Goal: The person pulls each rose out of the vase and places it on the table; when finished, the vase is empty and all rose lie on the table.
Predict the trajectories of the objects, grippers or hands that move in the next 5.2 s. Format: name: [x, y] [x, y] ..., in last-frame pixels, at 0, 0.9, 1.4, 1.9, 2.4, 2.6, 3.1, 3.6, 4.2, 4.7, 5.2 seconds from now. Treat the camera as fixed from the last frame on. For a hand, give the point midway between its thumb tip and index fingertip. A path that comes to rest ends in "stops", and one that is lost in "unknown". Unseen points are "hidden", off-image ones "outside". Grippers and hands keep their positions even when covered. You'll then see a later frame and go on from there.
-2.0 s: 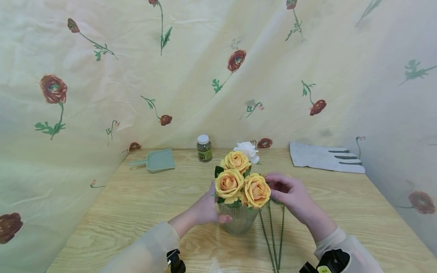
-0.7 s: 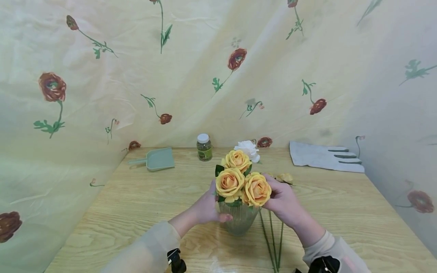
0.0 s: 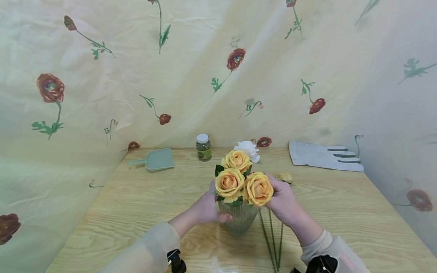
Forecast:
yellow rose: [259, 189] [290, 159] [303, 150] [321, 147] [334, 148] [336, 149] [349, 144] [361, 145] [371, 147] [368, 153] [334, 164]
right hand: [257, 187] [282, 163] [296, 155] [309, 153] [322, 151] [325, 152] [334, 149] [345, 150] [356, 151] [358, 154] [331, 170]

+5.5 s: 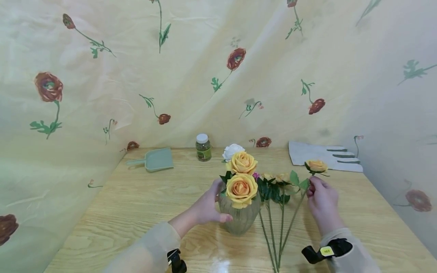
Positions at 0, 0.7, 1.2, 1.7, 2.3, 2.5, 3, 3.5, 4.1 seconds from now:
yellow rose: [316, 167] [302, 176] [301, 180] stops
right hand: [317, 176] [306, 184] [306, 186] [309, 187] [300, 176] [293, 173] [280, 172] [266, 177] [259, 180]

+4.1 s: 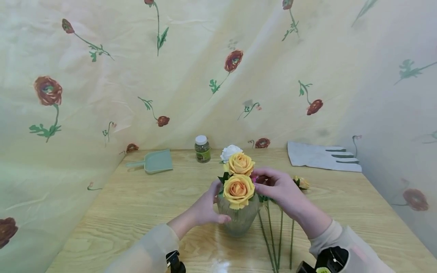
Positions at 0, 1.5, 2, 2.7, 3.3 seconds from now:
yellow rose: [240, 165] [237, 163] [248, 162] [271, 146] [294, 140]
right hand: [257, 181] [247, 180] [254, 170] [273, 162] [292, 156]

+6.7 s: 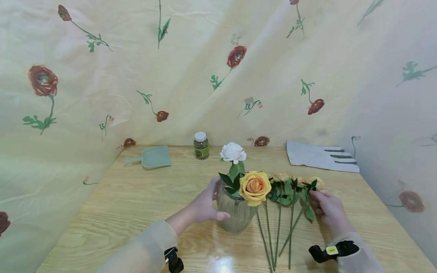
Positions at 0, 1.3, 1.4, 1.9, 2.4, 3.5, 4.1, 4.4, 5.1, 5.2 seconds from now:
yellow rose: [255, 187] [255, 187] [255, 187] [255, 187] [255, 187] [255, 186] [269, 166] [278, 160] [305, 148] [310, 146]
right hand: [317, 192] [314, 183] [309, 181] [285, 180] [267, 188] [256, 188] [268, 172] [276, 163] [300, 154] [304, 154]

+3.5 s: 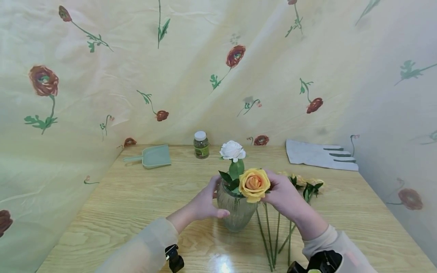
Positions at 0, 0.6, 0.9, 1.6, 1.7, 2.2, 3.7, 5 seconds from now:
yellow rose: [254, 184] [269, 165] [277, 159] [304, 146] [309, 144] [327, 144] [355, 165] [339, 185]
right hand: [255, 186] [268, 170] [275, 161] [298, 152] [303, 152] [318, 152] [348, 166] [338, 189]

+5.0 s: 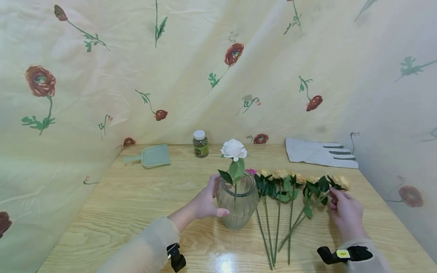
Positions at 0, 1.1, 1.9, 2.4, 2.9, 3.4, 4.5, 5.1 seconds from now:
yellow rose: [339, 183] [331, 188] hidden hidden [332, 189] stops
white rose: [234, 149] [234, 149] [234, 149] [234, 149] [234, 149] [234, 149] [223, 153] [221, 154]
right hand: [338, 187] [334, 195] [327, 177] [301, 165] [274, 169] [251, 172] [234, 168] [232, 172]

